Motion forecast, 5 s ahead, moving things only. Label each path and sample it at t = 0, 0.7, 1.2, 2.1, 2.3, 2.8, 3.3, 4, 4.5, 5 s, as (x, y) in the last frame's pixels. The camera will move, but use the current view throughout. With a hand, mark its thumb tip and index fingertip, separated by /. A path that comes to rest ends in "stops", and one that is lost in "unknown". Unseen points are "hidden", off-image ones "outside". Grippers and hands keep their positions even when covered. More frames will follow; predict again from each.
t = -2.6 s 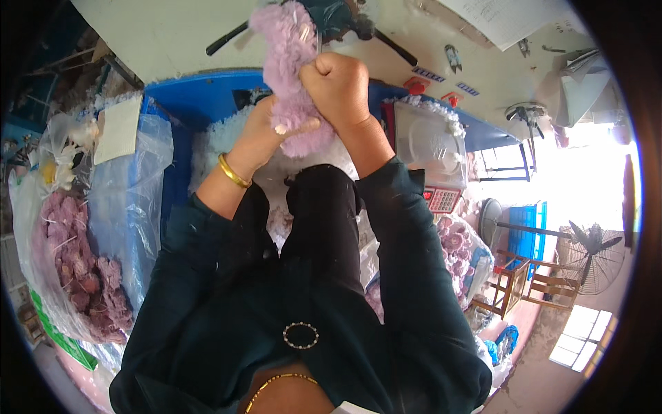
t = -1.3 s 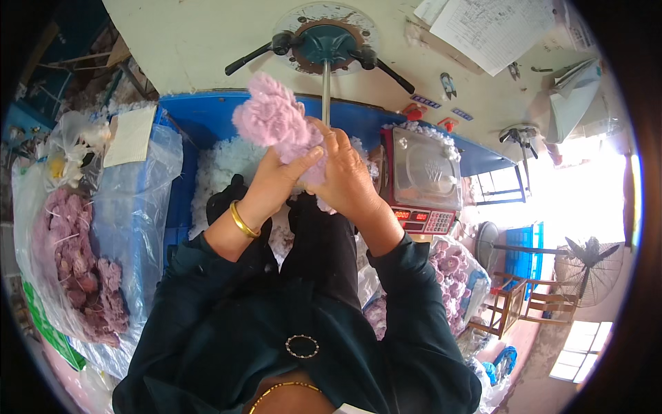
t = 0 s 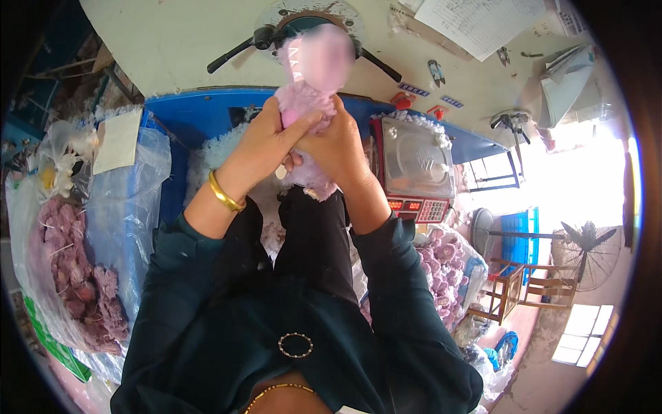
pink plush bunny toy: (308, 109) (406, 156) (422, 166) (305, 108) (307, 128) (406, 205) hidden hidden hidden hidden
pink plush bunny toy: (107, 290) (106, 279) (106, 275) (118, 286) (113, 290) (90, 240) (378, 254) (315, 215) (297, 207) (315, 138)
left hand: (317, 123)/(301, 110) (106, 243)/(98, 246) (105, 275)/(95, 276) (124, 294)/(110, 286) (120, 302)/(108, 299) (91, 244)/(85, 239) (219, 196)/(224, 180) (283, 215)/(287, 203) (285, 228)/(290, 204) (298, 142)/(297, 132)
right hand: (293, 136)/(315, 100) (395, 163)/(402, 148) (449, 166)/(451, 173) (289, 154)/(322, 112) (288, 169)/(323, 123) (401, 239)/(413, 231) (272, 231)/(268, 212) (307, 230)/(288, 193) (298, 240)/(283, 202) (322, 150)/(321, 139)

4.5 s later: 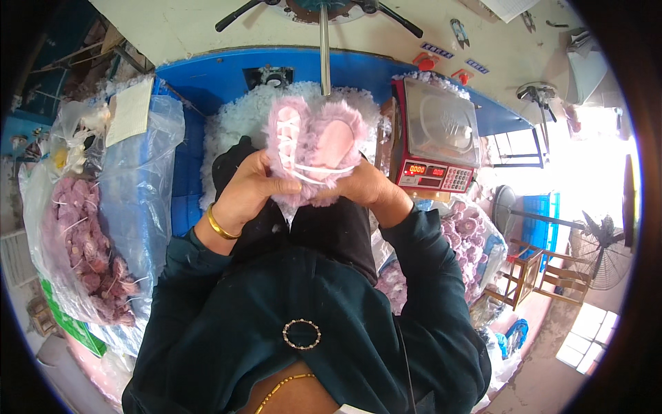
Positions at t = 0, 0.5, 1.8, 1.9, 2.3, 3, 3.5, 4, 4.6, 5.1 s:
pink plush bunny toy: (308, 155) (329, 80) (344, 61) (343, 56) (343, 64) (334, 85) (319, 118) (308, 91) (311, 89) (306, 79)
left hand: (299, 184)/(305, 159) (313, 95)/(312, 85) (314, 111)/(315, 92) (320, 107)/(320, 85) (318, 106)/(315, 84) (314, 122)/(301, 104) (293, 102)/(308, 102) (298, 71)/(324, 78) (315, 129)/(307, 113) (333, 108)/(322, 114)
right hand: (312, 197)/(297, 158) (340, 103)/(338, 92) (326, 52)/(346, 38) (332, 39)/(343, 30) (342, 38)/(348, 33) (324, 54)/(339, 48) (332, 114)/(316, 121) (315, 77)/(333, 82) (319, 78)/(335, 85) (313, 47)/(327, 54)

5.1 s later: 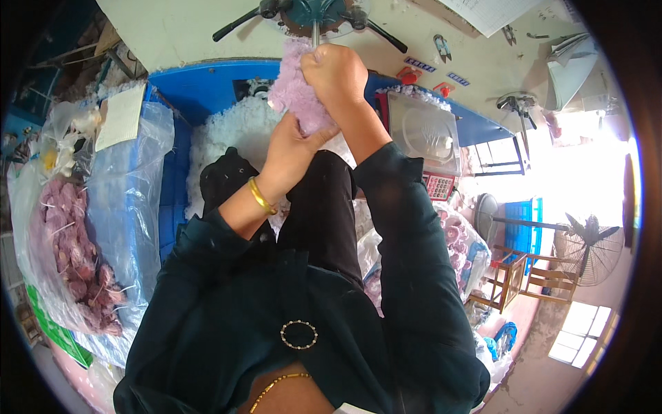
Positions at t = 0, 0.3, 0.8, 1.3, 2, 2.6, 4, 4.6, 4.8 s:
pink plush bunny toy: (298, 91) (292, 82) (300, 79) (313, 68) (298, 79) (327, 98) (287, 88) (314, 94) (298, 106)
left hand: (322, 119)/(312, 125) (315, 113)/(298, 113) (308, 89)/(311, 92) (316, 109)/(318, 88) (306, 114)/(305, 97) (311, 72)/(332, 81) (310, 121)/(300, 86) (316, 96)/(307, 80) (300, 126)/(295, 106)
right hand: (306, 61)/(318, 68) (301, 61)/(315, 68) (305, 53)/(316, 61) (321, 80)/(326, 88) (307, 82)/(320, 93) (341, 84)/(359, 94) (302, 124)/(318, 71) (299, 112)/(337, 64) (298, 140)/(332, 85)

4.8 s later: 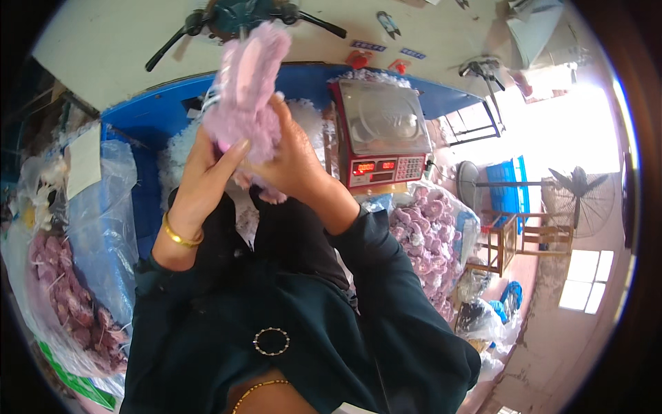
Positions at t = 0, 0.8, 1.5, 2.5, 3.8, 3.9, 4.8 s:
pink plush bunny toy: (246, 114) (379, 115) (292, 182) (381, 136) hidden hidden hidden
pink plush bunny toy: hidden hidden (106, 331) (106, 331) (215, 170) (217, 162) (265, 177)
left hand: (239, 142)/(235, 120) (191, 192)/(198, 190) (274, 217)/(259, 165) (237, 217)/(219, 186) (171, 168)/(179, 163) (167, 157)/(181, 163) (240, 160)/(242, 144)
right hand: (242, 156)/(267, 90) (402, 98)/(434, 107) (302, 213)/(284, 162) (330, 202)/(333, 168) (216, 202)/(210, 186) (213, 206)/(207, 189) (276, 173)/(271, 147)

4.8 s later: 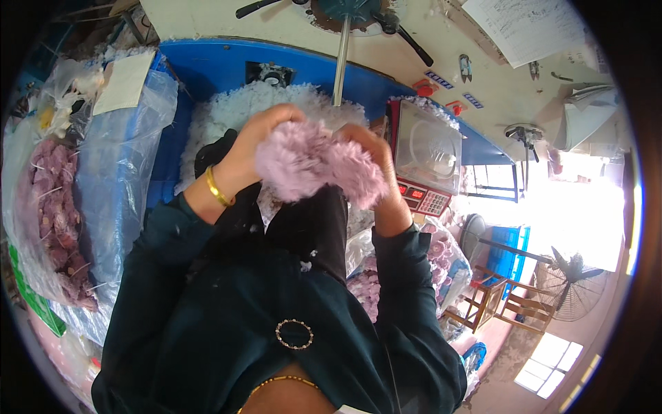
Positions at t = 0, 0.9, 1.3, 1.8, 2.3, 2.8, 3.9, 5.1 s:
pink plush bunny toy: (313, 164) (332, 81) (356, 87) (343, 78) (320, 114) (307, 138) (324, 74) (335, 69)
left hand: (299, 139)/(306, 125) (317, 66)/(327, 74) (318, 114)/(319, 94) (331, 123)/(315, 93) (297, 94)/(313, 91) (309, 104)/(326, 110) (316, 76)/(314, 92) (335, 112)/(340, 92)
right hand: (332, 165)/(335, 138) (351, 51)/(363, 45) (341, 89)/(347, 79) (354, 35)/(358, 36) (358, 110)/(339, 113) (308, 168)/(332, 166) (335, 42)/(343, 50) (347, 78)/(348, 91)

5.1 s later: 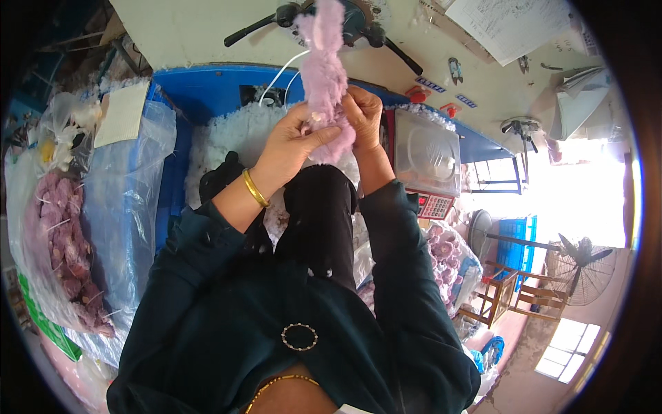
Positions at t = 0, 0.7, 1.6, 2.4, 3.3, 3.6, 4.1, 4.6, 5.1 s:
pink plush bunny toy: (325, 91) (319, 111) (313, 95) (321, 95) (324, 108) (315, 105) (315, 92) (397, 144) (421, 153)
left hand: (329, 133)/(331, 113) (321, 158)/(323, 131) (327, 119)/(332, 108) (334, 124)/(320, 97) (326, 138)/(318, 113) (314, 132)/(305, 110) (316, 113)/(310, 95) (309, 176)/(319, 173) (277, 178)/(286, 184)
right hand: (338, 98)/(340, 110) (333, 118)/(343, 130) (321, 112)/(342, 93) (327, 106)/(361, 80) (307, 135)/(366, 93) (296, 127)/(354, 89) (311, 91)/(348, 80) (390, 155)/(409, 136) (452, 147)/(467, 155)

